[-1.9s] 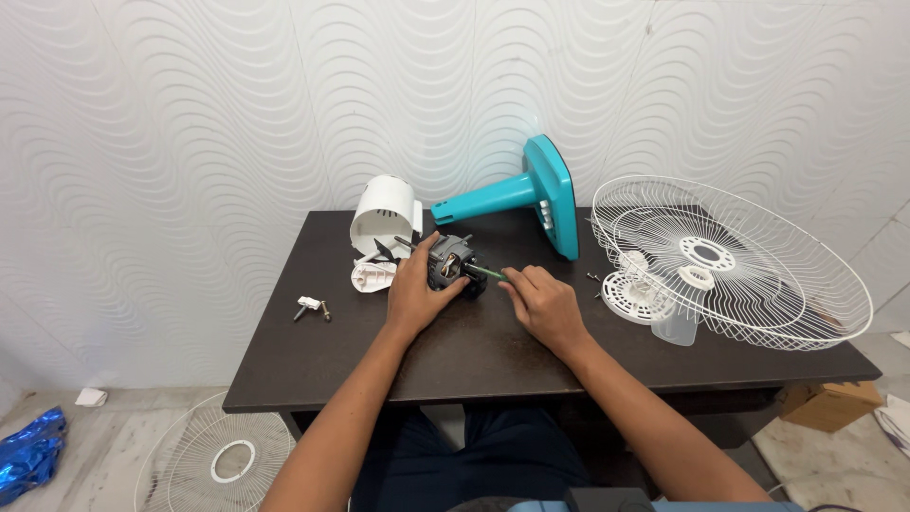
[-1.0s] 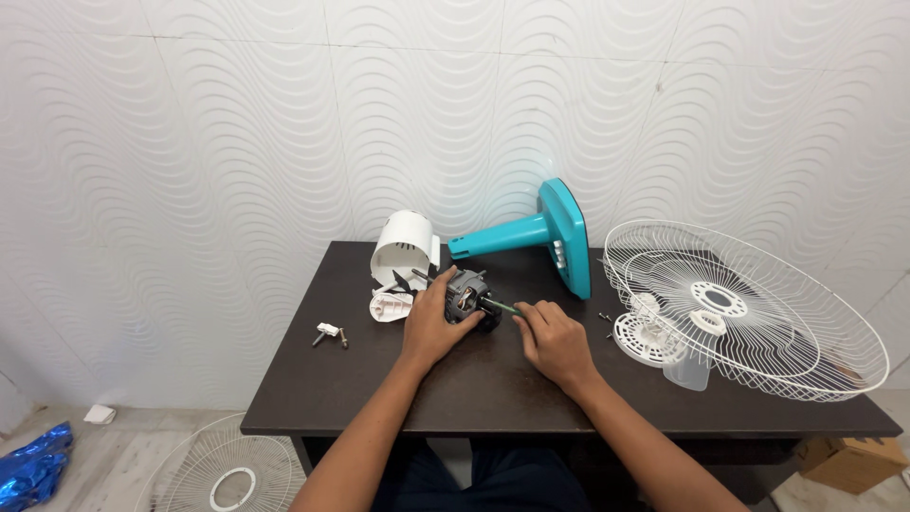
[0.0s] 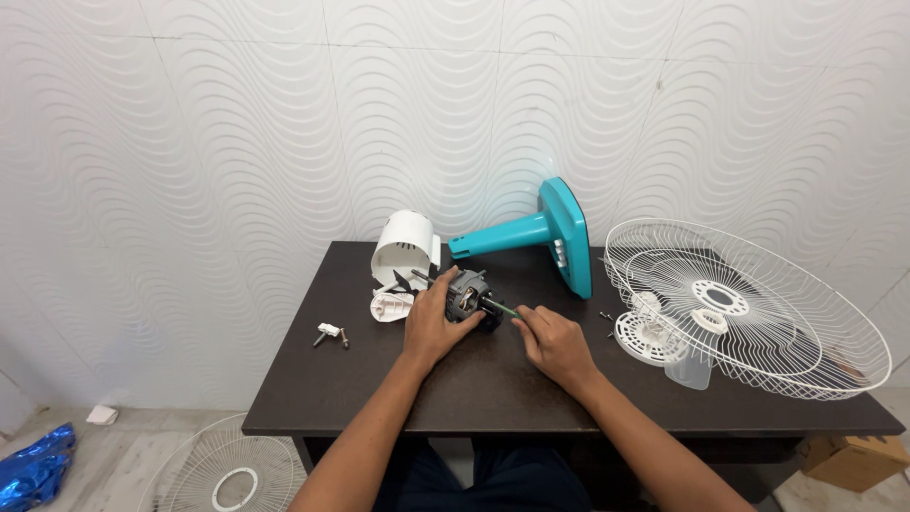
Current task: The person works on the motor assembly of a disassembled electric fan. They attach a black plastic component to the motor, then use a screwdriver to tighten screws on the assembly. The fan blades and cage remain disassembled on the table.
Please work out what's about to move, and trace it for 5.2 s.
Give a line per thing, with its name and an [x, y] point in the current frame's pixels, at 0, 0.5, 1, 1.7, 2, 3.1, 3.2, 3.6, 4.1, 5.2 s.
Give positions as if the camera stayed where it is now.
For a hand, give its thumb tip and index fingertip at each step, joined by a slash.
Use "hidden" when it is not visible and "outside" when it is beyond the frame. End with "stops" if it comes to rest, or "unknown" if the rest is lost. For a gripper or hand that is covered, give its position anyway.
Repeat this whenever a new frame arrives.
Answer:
green-handled screwdriver: [502, 309] [506, 312] [504, 308] [501, 313] [500, 313] [529, 333] [527, 335] stops
left hand: [482, 318]/[453, 269] [481, 319]/[456, 267] [481, 317]/[453, 268] [482, 319]/[454, 269] [480, 320]/[454, 269] [455, 309]/[445, 268] [453, 301]/[445, 267] [472, 318]/[442, 268] [455, 303]/[438, 284] [449, 309]/[443, 285]
right hand: [515, 323]/[519, 310] [517, 324]/[521, 313] [519, 323]/[514, 303] [520, 329]/[509, 310] [514, 329]/[511, 312] [523, 337]/[526, 325] [518, 341]/[523, 330] [504, 348]/[520, 337] [531, 317]/[536, 315] [535, 328]/[543, 302]

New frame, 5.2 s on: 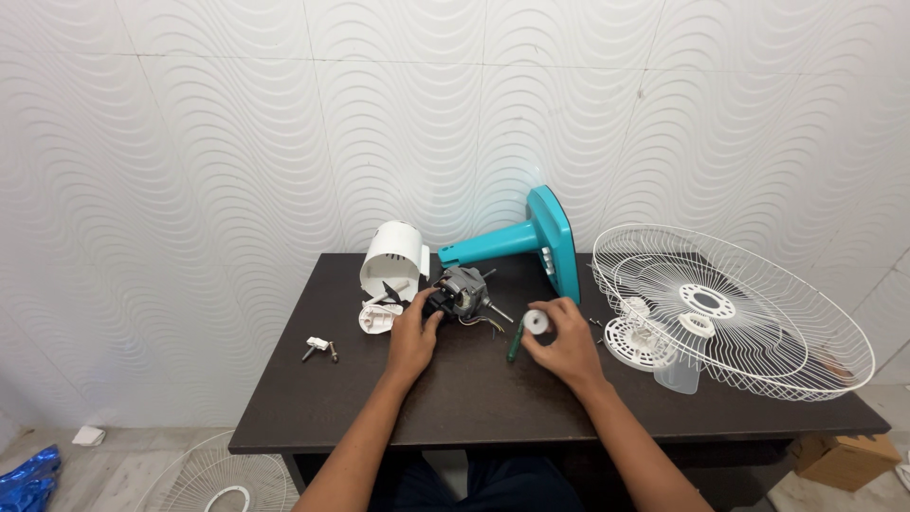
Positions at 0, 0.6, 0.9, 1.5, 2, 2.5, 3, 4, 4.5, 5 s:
small white plastic gear: [536, 321] [517, 319] [516, 317] [512, 322] [512, 325] [521, 328] [510, 327] [509, 324] [510, 326] [511, 314]
left hand: [440, 314]/[434, 290] [444, 314]/[442, 291] [446, 315]/[442, 288] [391, 311]/[399, 289] [318, 280]/[330, 278] [327, 282]/[339, 280] [329, 284]/[345, 282] [313, 298]/[337, 294] [453, 288]/[441, 268] [454, 312]/[446, 282]
right hand: [525, 332]/[533, 306] [512, 334]/[513, 304] [513, 333]/[516, 301] [508, 338]/[511, 307] [509, 341]/[512, 310] [515, 343]/[518, 312] [505, 341]/[508, 311] [506, 341]/[508, 311] [505, 342]/[506, 310] [508, 330]/[506, 297]

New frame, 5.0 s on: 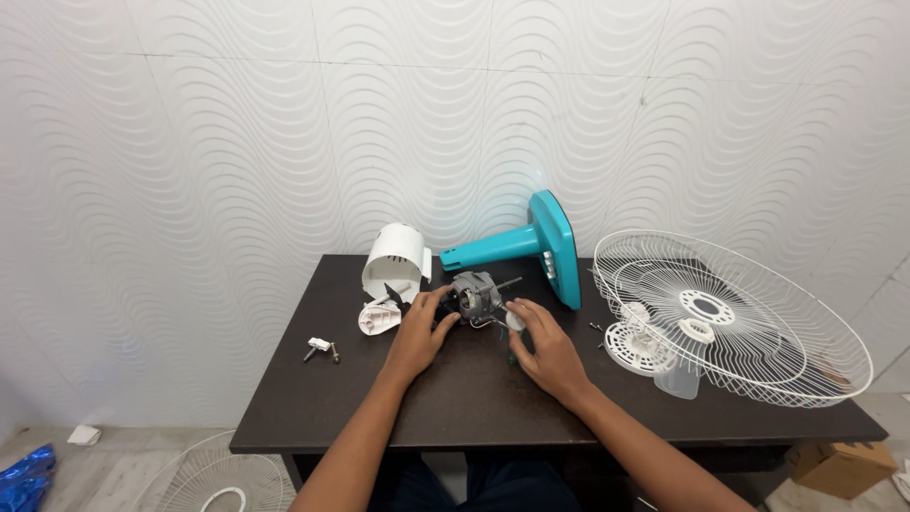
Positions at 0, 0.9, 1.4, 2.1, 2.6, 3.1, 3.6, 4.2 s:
small white plastic gear: [515, 320] [493, 302] [496, 302] [572, 277] [505, 330] [486, 301] [466, 317] [467, 318]
right hand: [512, 336]/[510, 303] [490, 314]/[491, 286] [491, 311]/[496, 283] [563, 284]/[571, 257] [513, 325]/[483, 315] [480, 316]/[489, 283] [464, 332]/[468, 302] [463, 333]/[471, 301]

